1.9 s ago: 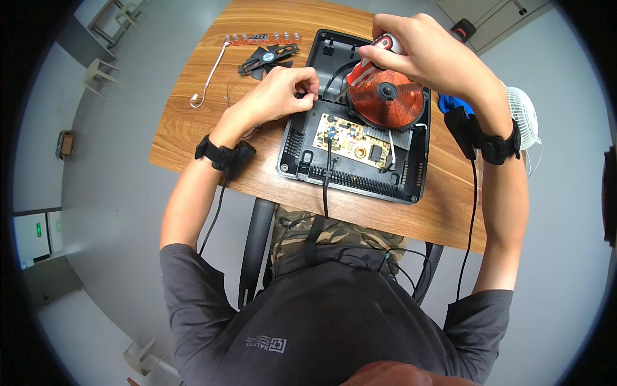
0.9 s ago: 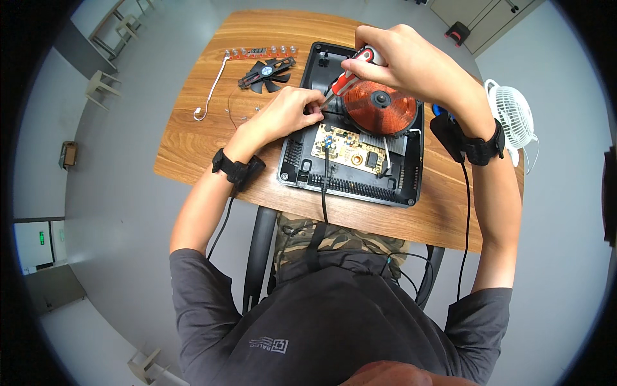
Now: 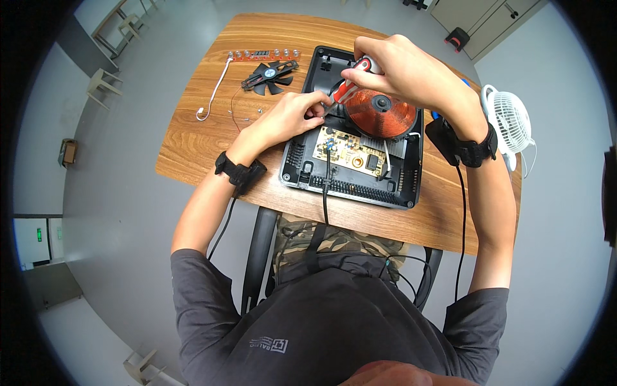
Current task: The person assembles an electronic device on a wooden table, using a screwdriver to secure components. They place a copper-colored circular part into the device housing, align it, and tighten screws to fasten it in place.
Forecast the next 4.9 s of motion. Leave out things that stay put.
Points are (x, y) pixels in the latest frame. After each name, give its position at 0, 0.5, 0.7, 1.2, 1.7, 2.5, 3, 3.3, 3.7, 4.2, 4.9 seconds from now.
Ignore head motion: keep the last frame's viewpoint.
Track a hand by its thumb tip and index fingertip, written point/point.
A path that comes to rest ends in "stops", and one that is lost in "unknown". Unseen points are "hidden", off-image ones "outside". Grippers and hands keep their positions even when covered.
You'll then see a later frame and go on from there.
red and white screwdriver: (348, 85) (347, 85) (347, 85) (346, 90) (338, 94) (339, 98) (336, 97) (336, 96) (334, 105) (331, 99) (330, 100)
left hand: (322, 120)/(328, 104) (321, 120)/(327, 105) (322, 121)/(328, 106) (321, 124)/(329, 108) (318, 123)/(329, 110) (316, 134)/(327, 118) (314, 133)/(327, 116) (316, 132)/(327, 118) (316, 130)/(326, 120) stops
right hand: (344, 75)/(363, 60) (344, 75)/(363, 61) (343, 75)/(361, 61) (341, 81)/(362, 66) (328, 87)/(351, 72) (328, 90)/(354, 74) (326, 91)/(350, 72) (338, 92)/(346, 70) (324, 96)/(356, 84) (319, 82)/(330, 70) (335, 89)/(337, 75)

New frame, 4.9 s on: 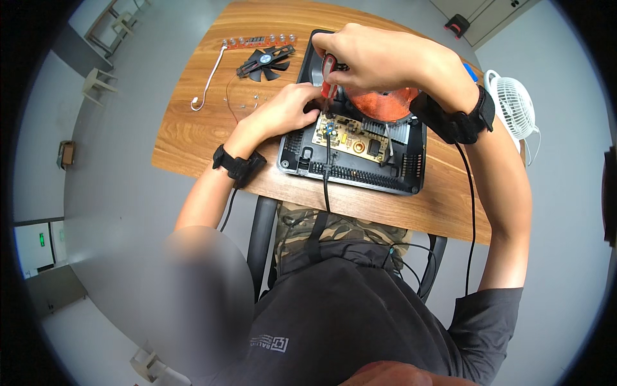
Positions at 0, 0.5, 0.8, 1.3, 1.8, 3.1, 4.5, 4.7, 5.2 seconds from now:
red and white screwdriver: (329, 82) (334, 77) (335, 72) (334, 69) (351, 66) (362, 62) (351, 71) (349, 71) (345, 76)
right hand: (333, 71)/(335, 56) (334, 72)/(342, 50) (331, 65)/(340, 40) (337, 64)/(343, 43) (349, 61)/(359, 41) (367, 57)/(377, 38) (358, 70)/(364, 48) (352, 72)/(361, 51) (352, 79)/(347, 55)

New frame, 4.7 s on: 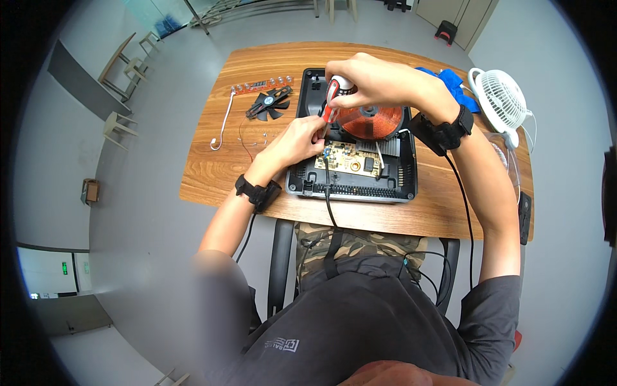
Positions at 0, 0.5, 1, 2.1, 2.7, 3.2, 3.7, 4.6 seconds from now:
red and white screwdriver: (331, 102) (327, 108) (337, 96) (340, 89) (341, 90) (341, 92) (336, 97) (326, 103)
small metal screw: hidden hidden (324, 129) (312, 118) (315, 119) (316, 121) (313, 125) (313, 127)
left hand: (320, 139)/(323, 131) (322, 143)/(332, 125) (318, 154)/(309, 145) (320, 167)/(316, 157) (318, 161)/(321, 142) (316, 164)/(317, 148) (316, 164)/(314, 149) (317, 162)/(309, 151)
right hand: (332, 103)/(338, 84) (332, 109)/(326, 90) (341, 96)/(343, 77) (349, 88)/(345, 71) (350, 91)/(345, 74) (351, 92)/(347, 75) (344, 100)/(337, 83) (322, 113)/(328, 89)

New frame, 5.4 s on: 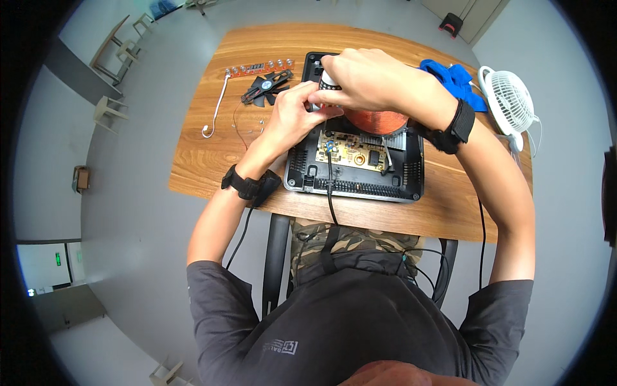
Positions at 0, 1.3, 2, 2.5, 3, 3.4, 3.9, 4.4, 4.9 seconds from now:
red and white screwdriver: (327, 91) (317, 109) (327, 103) (343, 108) (327, 103) (354, 117) (349, 119) (342, 118) (335, 118)
left hand: (337, 113)/(317, 104) (326, 115)/(325, 100) (325, 110)/(325, 91) (331, 111)/(329, 82) (328, 107)/(326, 85) (332, 113)/(331, 79) (329, 112)/(329, 87) (320, 114)/(320, 87) (317, 114)/(316, 91)
right hand: (318, 98)/(337, 78) (314, 100)/(330, 89) (331, 99)/(325, 80) (325, 102)/(318, 85) (312, 89)/(320, 80) (309, 101)/(337, 89) (316, 105)/(326, 95) (310, 101)/(322, 97) (305, 103)/(318, 95)

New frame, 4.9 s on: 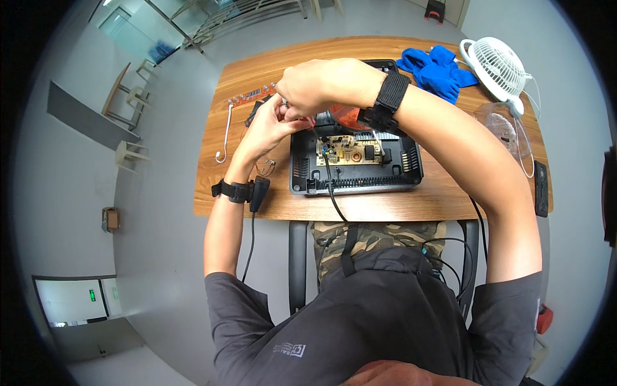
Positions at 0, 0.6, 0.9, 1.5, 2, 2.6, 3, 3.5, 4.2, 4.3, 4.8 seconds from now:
red and white screwdriver: (305, 118) (303, 108) (308, 107) (417, 123) (457, 133) (445, 136) (442, 124) stops
round copper induction coil: (353, 114) (353, 114) (353, 114) (353, 114) (361, 100) (362, 99) (361, 99) (364, 98) (365, 130) stops
left hand: (308, 123)/(303, 104) (310, 123)/(308, 111) (311, 123)/(310, 117) (378, 111)/(386, 96) (348, 108)/(348, 85) (352, 137)/(352, 89) (350, 136)/(351, 89) (352, 133)/(357, 81) (355, 170)/(354, 111) (353, 171)/(354, 113) (345, 175)/(347, 119)
right hand: (292, 115)/(304, 106) (302, 117)/(314, 105) (301, 113)/(314, 101) (383, 114)/(394, 98) (439, 126)/(446, 127) (433, 134)/(440, 139) (423, 95)/(441, 97) (370, 81)/(381, 80) (376, 115)/(376, 94) (377, 118)/(375, 95) (378, 120)/(375, 96)

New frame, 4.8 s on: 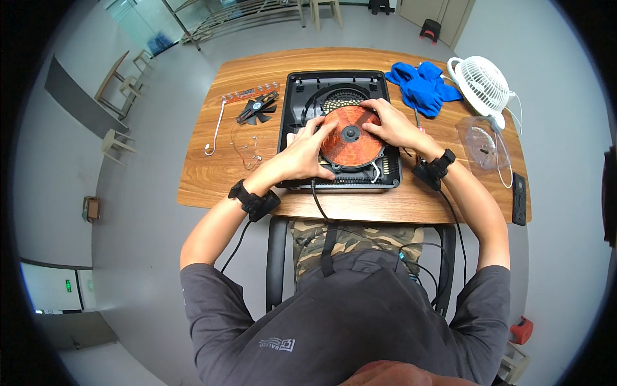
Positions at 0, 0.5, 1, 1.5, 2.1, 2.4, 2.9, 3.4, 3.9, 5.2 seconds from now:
round copper induction coil: (351, 135) (346, 132) (342, 135) (342, 136) (340, 139) (341, 138) (341, 141) (338, 141) (336, 140) (333, 144)
left hand: (328, 175)/(335, 122) (329, 168)/(335, 115) (322, 172)/(328, 113) (313, 152)/(326, 115) (324, 155)/(326, 123) (332, 180)/(339, 126) (334, 178)/(337, 130) (332, 180)/(335, 131) stops
right hand: (364, 126)/(363, 104) (362, 126)/(361, 103) (361, 133)/(360, 107) (360, 133)/(359, 107) (360, 136)/(357, 110) (360, 136)/(357, 111) (381, 132)/(370, 120) (375, 128)/(371, 122) (370, 127)/(365, 121) (369, 131)/(363, 124)

